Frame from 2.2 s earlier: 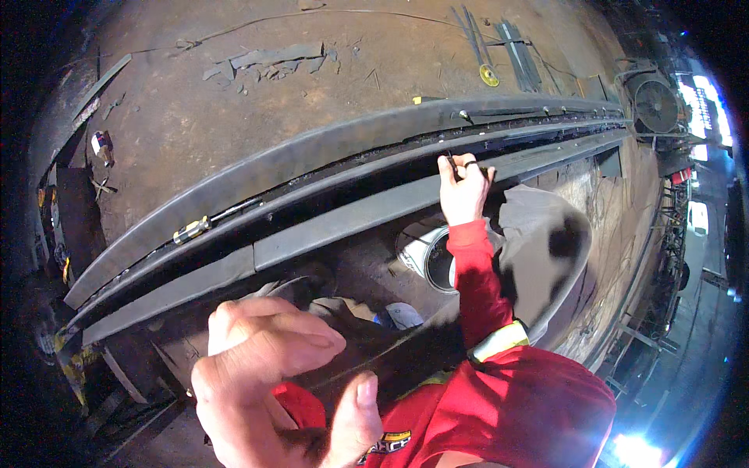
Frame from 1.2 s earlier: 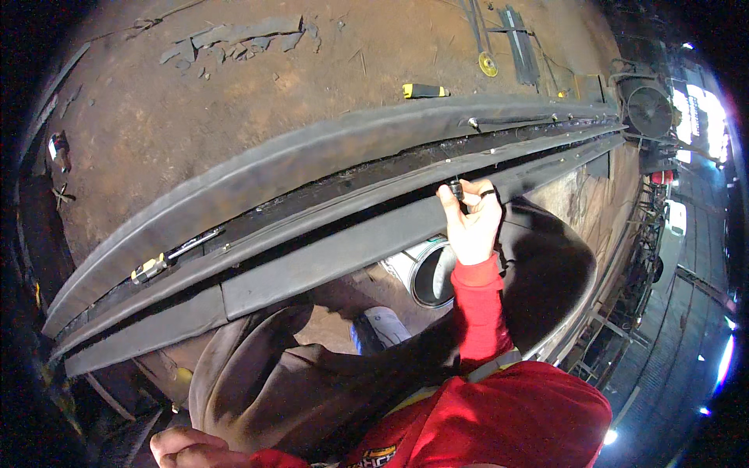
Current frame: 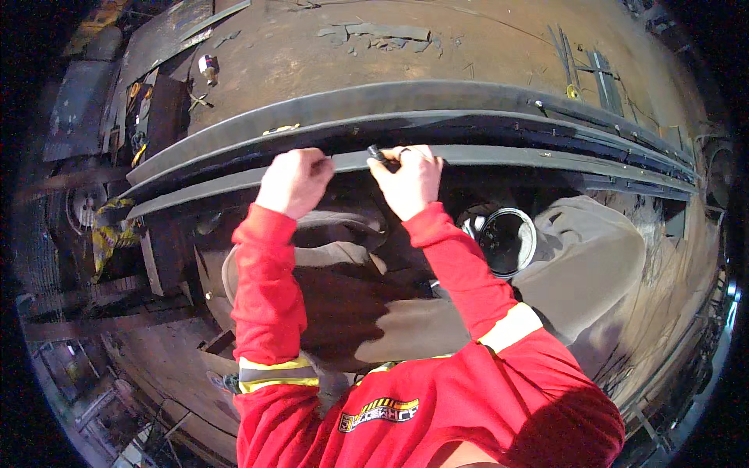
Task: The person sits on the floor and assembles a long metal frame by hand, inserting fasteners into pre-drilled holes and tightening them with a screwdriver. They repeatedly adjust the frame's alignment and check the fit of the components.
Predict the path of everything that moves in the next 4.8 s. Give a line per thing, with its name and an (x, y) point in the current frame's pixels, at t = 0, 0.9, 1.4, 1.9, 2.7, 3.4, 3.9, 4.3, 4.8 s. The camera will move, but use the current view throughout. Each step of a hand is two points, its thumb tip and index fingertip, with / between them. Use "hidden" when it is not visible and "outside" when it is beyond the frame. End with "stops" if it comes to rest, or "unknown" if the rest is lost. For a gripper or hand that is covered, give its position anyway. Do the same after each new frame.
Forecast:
small dark metal socket: (378, 156) (352, 141) (351, 140) (351, 138) (342, 152) (344, 150) (343, 145) (348, 139) (354, 133)
left hand: (330, 162)/(320, 168) (354, 143)/(337, 154) (361, 142)/(341, 146) (357, 139)/(346, 151) (352, 152)/(338, 163) (352, 152)/(343, 164) (352, 145)/(337, 156) (358, 136)/(339, 152) (354, 133)/(346, 141)
right hand: (375, 162)/(388, 158) (360, 145)/(360, 143) (368, 148)/(369, 145) (366, 148)/(367, 147) (363, 162)/(363, 155) (363, 159)/(366, 147) (361, 153)/(366, 143) (365, 146)/(367, 149) (367, 138)/(369, 137)

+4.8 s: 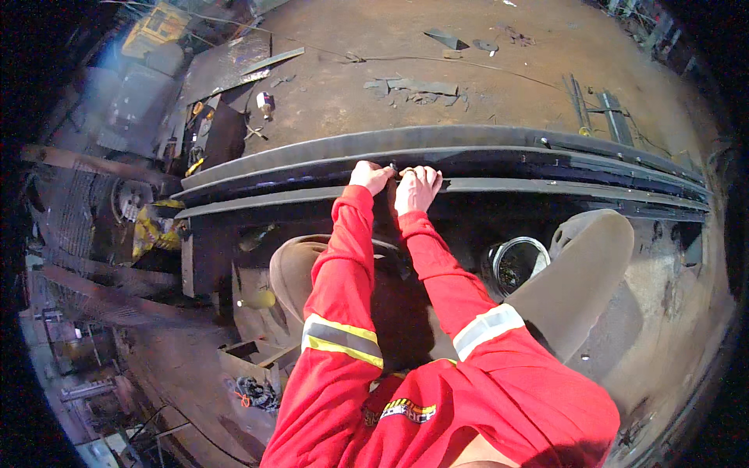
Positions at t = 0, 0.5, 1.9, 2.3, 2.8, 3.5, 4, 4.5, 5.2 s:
left hand: (392, 169)/(385, 176) (406, 165)/(384, 167) (390, 161)/(373, 164) (380, 157)/(374, 166) (396, 163)/(378, 164) (398, 167)/(388, 174) (402, 164)/(387, 175) (404, 166)/(386, 170) (397, 166)/(385, 175)
right hand: (402, 173)/(405, 173) (406, 176)/(411, 175) (396, 167)/(398, 169) (387, 177)/(392, 173) (403, 174)/(413, 168) (399, 177)/(403, 176) (404, 177)/(410, 175) (403, 176)/(408, 175) (398, 179)/(404, 177)

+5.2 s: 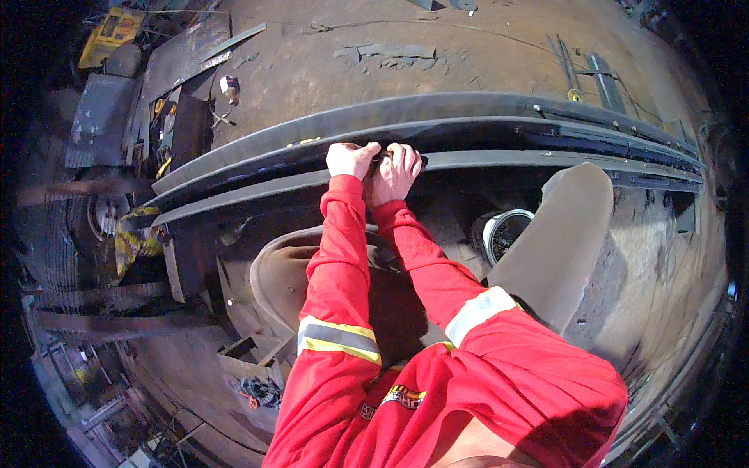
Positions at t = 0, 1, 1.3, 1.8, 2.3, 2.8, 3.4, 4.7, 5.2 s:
left hand: (376, 145)/(362, 156) (372, 146)/(366, 156) (375, 149)/(365, 163) (369, 157)/(362, 166) (378, 154)/(363, 167) (373, 153)/(366, 165) (372, 153)/(362, 163) (375, 151)/(356, 163) (373, 178)/(347, 180)
right hand: (378, 159)/(384, 156) (372, 164)/(380, 160) (373, 164)/(381, 165) (380, 168)/(384, 164) (368, 174)/(378, 169) (379, 163)/(384, 162) (374, 161)/(379, 159) (366, 163)/(373, 163) (373, 192)/(382, 168)

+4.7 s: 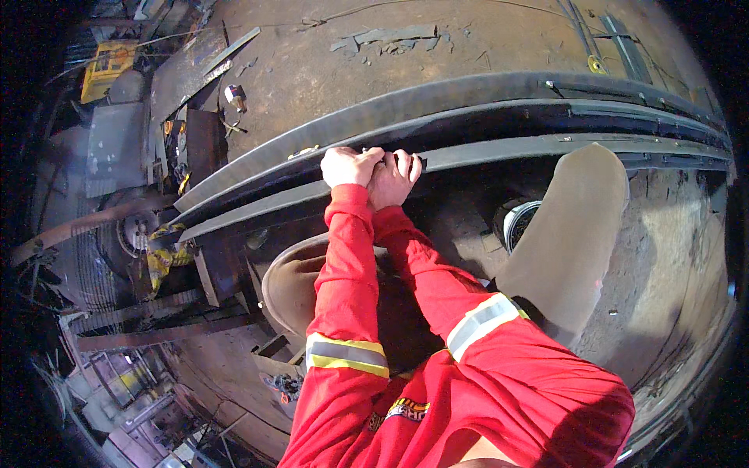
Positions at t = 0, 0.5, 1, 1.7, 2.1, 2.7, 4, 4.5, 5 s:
yellow and black screwdriver: (307, 151) hidden hidden hidden hidden (312, 107) (255, 127) (273, 129) (277, 123)
left hand: (375, 150)/(358, 165) (375, 181)/(350, 184) (325, 146)/(319, 140) (328, 125)/(323, 124) (339, 126)/(326, 128) (320, 110)/(305, 116) (233, 122)/(224, 120) (257, 120)/(246, 120) (261, 114)/(247, 103)
right hand: (367, 164)/(376, 163) (376, 197)/(382, 171) (405, 194)/(398, 179) (558, 141)/(566, 155) (489, 180)/(491, 177) (410, 187)/(403, 168) (392, 171)/(389, 166) (398, 177)/(392, 164) (390, 183)/(383, 168)

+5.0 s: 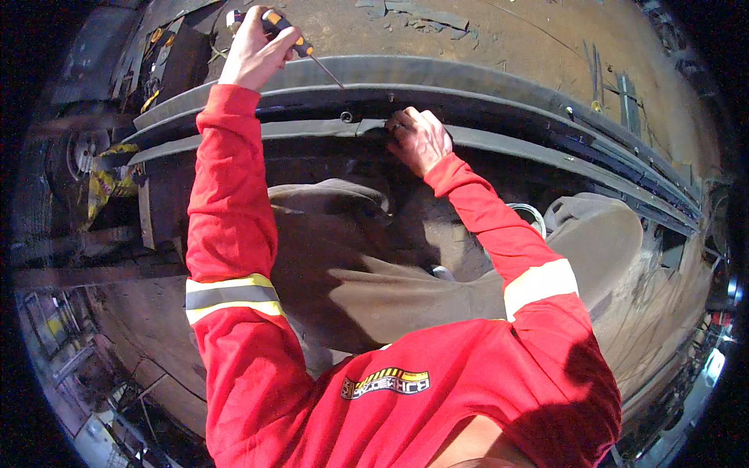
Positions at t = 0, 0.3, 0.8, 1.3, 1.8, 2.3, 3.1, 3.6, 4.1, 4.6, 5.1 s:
yellow and black screwdriver: (301, 46) (306, 48) (352, 73) (355, 74) (364, 74) (379, 76) (383, 94) (370, 95) outside (519, 66) (541, 104)
left hand: (296, 27)/(282, 12) (300, 29)/(286, 17) (351, 56)/(337, 35) (357, 58)/(343, 39) (369, 54)/(356, 36) (385, 60)/(383, 41) (388, 90)/(384, 67) (381, 95)/(360, 69) outside (535, 50)/(509, 17) (551, 100)/(549, 71)
right hand: (392, 145)/(391, 129) (387, 144)/(388, 124) (388, 141)/(391, 122) (386, 141)/(391, 127) (382, 140)/(388, 126) (388, 146)/(385, 129) (391, 138)/(392, 129) (393, 135)/(394, 131) (415, 153)/(412, 136) (539, 170)/(537, 151) (527, 169)/(529, 150)

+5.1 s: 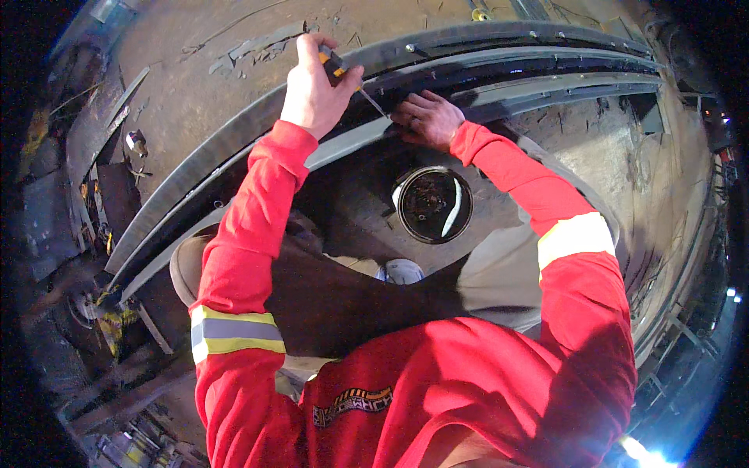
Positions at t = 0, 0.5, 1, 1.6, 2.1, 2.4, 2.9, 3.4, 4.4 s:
yellow and black screwdriver: (346, 80) (340, 77) (332, 79) (300, 75) (303, 78) (300, 75) (314, 79) (326, 80) (297, 81)
left hand: (357, 65)/(328, 43) (345, 60)/(315, 40) (333, 62)/(304, 45) (300, 57)/(265, 48) (303, 61)/(270, 48) (299, 59)/(264, 45) (316, 60)/(282, 49) (328, 63)/(297, 49) (296, 63)/(261, 55)
right hand: (407, 136)/(394, 118) (401, 137)/(387, 116) (399, 132)/(390, 118) (396, 133)/(388, 118) (390, 138)/(380, 123) (406, 126)/(394, 112) (399, 130)/(387, 116) (398, 135)/(389, 120) (390, 139)/(381, 122)

